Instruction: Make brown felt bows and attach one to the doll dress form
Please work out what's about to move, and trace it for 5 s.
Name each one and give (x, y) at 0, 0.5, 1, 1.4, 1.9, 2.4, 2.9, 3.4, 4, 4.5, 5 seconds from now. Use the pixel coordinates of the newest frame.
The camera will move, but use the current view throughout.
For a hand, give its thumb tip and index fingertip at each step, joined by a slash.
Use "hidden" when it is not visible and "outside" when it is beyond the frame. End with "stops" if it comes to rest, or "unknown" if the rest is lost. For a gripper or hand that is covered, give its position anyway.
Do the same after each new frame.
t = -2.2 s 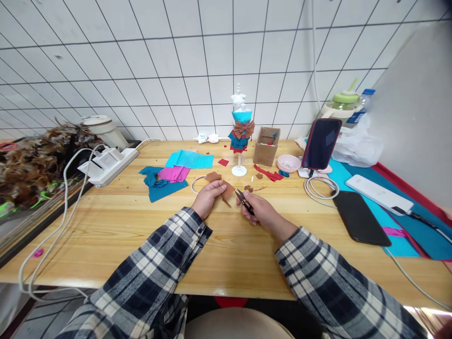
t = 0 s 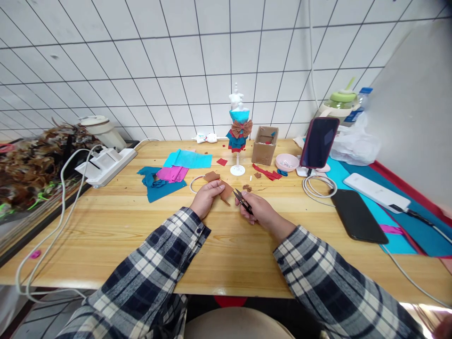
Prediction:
brown felt rectangle: (226, 193) (228, 194) (225, 199) (225, 201) (226, 204) (226, 202) (226, 203) (225, 203) (225, 203) (227, 207) (229, 208)
left hand: (226, 187)/(227, 188) (228, 186)/(233, 188) (235, 197)/(237, 202) (236, 198)/(237, 202) (238, 201)/(239, 202) (237, 200)/(236, 200) (236, 198)/(236, 198) (235, 197)/(234, 197) (235, 198)/(234, 197) (238, 203)/(236, 204) (239, 205)/(236, 207)

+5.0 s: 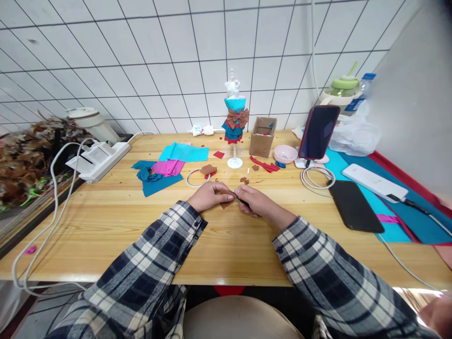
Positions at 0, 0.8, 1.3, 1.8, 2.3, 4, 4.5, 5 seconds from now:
black thread snips: (239, 199) (238, 196) (237, 195) (237, 198) (236, 195) (239, 192) (252, 178) (252, 178)
brown felt rectangle: (225, 202) (228, 198) (228, 200) (228, 202) (228, 200) (225, 204) (230, 186) (220, 179)
brown felt rectangle: hidden hidden hidden hidden hidden hidden (230, 186) (220, 179)
left hand: (236, 198)/(233, 199) (233, 194)/(233, 192) (234, 194)/(232, 194) (234, 197)/(232, 198) (233, 194)/(234, 188) (234, 192)/(233, 191) (233, 191)/(233, 187) (217, 182)/(215, 170)
right hand: (235, 189)/(238, 198) (234, 187)/(239, 195) (234, 188)/(238, 196) (233, 191)/(237, 197) (234, 188)/(238, 196) (228, 197)/(230, 192) (241, 182)/(244, 184) (243, 181)/(245, 183)

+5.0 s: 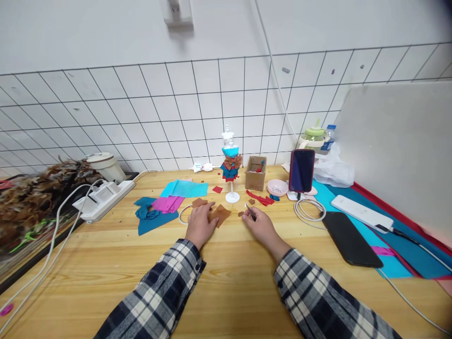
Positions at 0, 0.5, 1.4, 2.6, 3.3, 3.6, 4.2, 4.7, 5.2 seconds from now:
black thread snips: (251, 213) (247, 215) (236, 219) stops
brown felt rectangle: (220, 215) (238, 225) (226, 225) (226, 224) (227, 224) (227, 224) (227, 224) (216, 204) (223, 248)
brown felt rectangle: (220, 215) (239, 228) (224, 227) (224, 225) (225, 225) (224, 226) (225, 225) (222, 218) (222, 218)
left hand: (218, 218)/(216, 206) (232, 231)/(237, 231) (220, 222)/(221, 222) (220, 221)/(220, 222) (219, 220)/(220, 222) (219, 220)/(220, 222) (220, 220)/(219, 222) (205, 207)/(207, 207) (206, 218)/(204, 210)
right hand: (243, 216)/(245, 218) (247, 220)/(243, 205) (235, 236)/(233, 238) (236, 236)/(233, 238) (235, 236)/(233, 239) (236, 236)/(234, 239) (236, 236)/(233, 238) (248, 223)/(241, 223) (246, 222)/(239, 219)

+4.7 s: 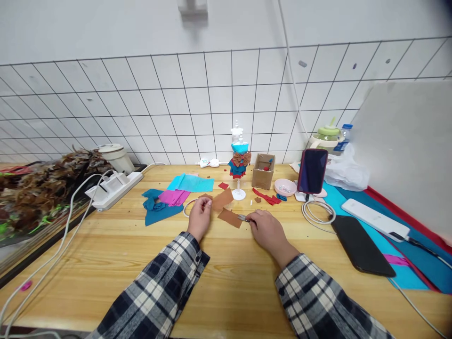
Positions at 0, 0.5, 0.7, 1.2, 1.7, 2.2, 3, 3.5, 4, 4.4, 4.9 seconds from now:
brown felt rectangle: (222, 200) (227, 244) (227, 244) (235, 243) stops
thin white tape roll: (192, 208) (196, 206) (197, 205) (201, 207) (203, 206) (207, 198) (229, 213) (227, 209) (228, 212) (230, 215) (238, 221)
small red felt scrap: (205, 205) (205, 205) (205, 205) (205, 205) (196, 196) (209, 188) (243, 210) (268, 196) stops
irregular brown felt scrap: (206, 199) (206, 199) (206, 199) (206, 199) (212, 191) stops
left hand: (211, 202)/(213, 203) (211, 214)/(210, 205) (204, 214)/(202, 215) (204, 211)/(202, 214) (195, 202)/(194, 197) (211, 202)/(208, 192) (234, 229)/(238, 220) (230, 219)/(231, 210) (234, 223)/(234, 217) (236, 229)/(240, 220) (237, 233)/(242, 223)
right hand: (253, 221)/(246, 221) (252, 219)/(244, 217) (231, 246)/(227, 239) (236, 236)/(234, 227) (261, 220)/(260, 212) (269, 215)/(268, 208) (240, 228)/(238, 213) (272, 200)/(267, 193) (244, 220)/(243, 205) (241, 224)/(238, 213) (246, 217)/(241, 212)

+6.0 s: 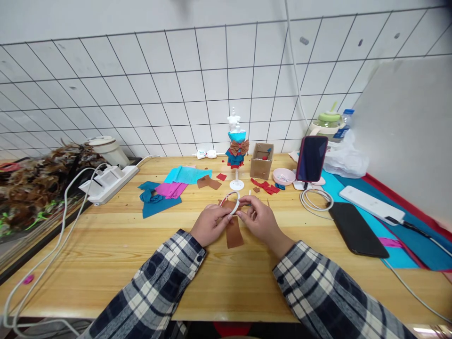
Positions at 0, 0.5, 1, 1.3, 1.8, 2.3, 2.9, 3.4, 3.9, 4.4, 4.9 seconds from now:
thin white tape roll: (230, 203) (226, 206) (228, 206) (228, 205) (225, 203) (198, 197) stops
short white tape strip: hidden hidden hidden hidden (230, 215) (241, 206) (236, 215) (230, 202) (235, 209) stops
left hand: (232, 217)/(237, 215) (232, 218)/(237, 215) (231, 215)/(235, 215) (227, 211)/(231, 210) (224, 208)/(226, 212) (202, 203)/(204, 202) (236, 216)/(235, 224) (227, 208)/(236, 208) (235, 215)/(240, 217) stops
right hand: (240, 213)/(240, 202) (242, 211)/(242, 209) (243, 208)/(240, 208) (241, 210)/(238, 212) (239, 212)/(237, 215) (247, 206)/(248, 209) (242, 216)/(243, 217) (247, 207)/(245, 201) (239, 214)/(236, 213) stops

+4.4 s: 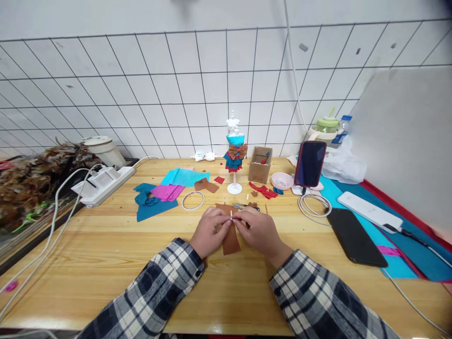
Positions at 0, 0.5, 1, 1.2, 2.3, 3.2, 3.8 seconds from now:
short white tape strip: (232, 216) (233, 215) (230, 215) (230, 217) (229, 219) (232, 220) (245, 210)
right hand: (236, 220)/(233, 219) (237, 218)/(236, 220) (235, 219)/(230, 218) (232, 224)/(227, 223) (233, 222)/(229, 222) (236, 222)/(234, 223) (249, 209)/(249, 210)

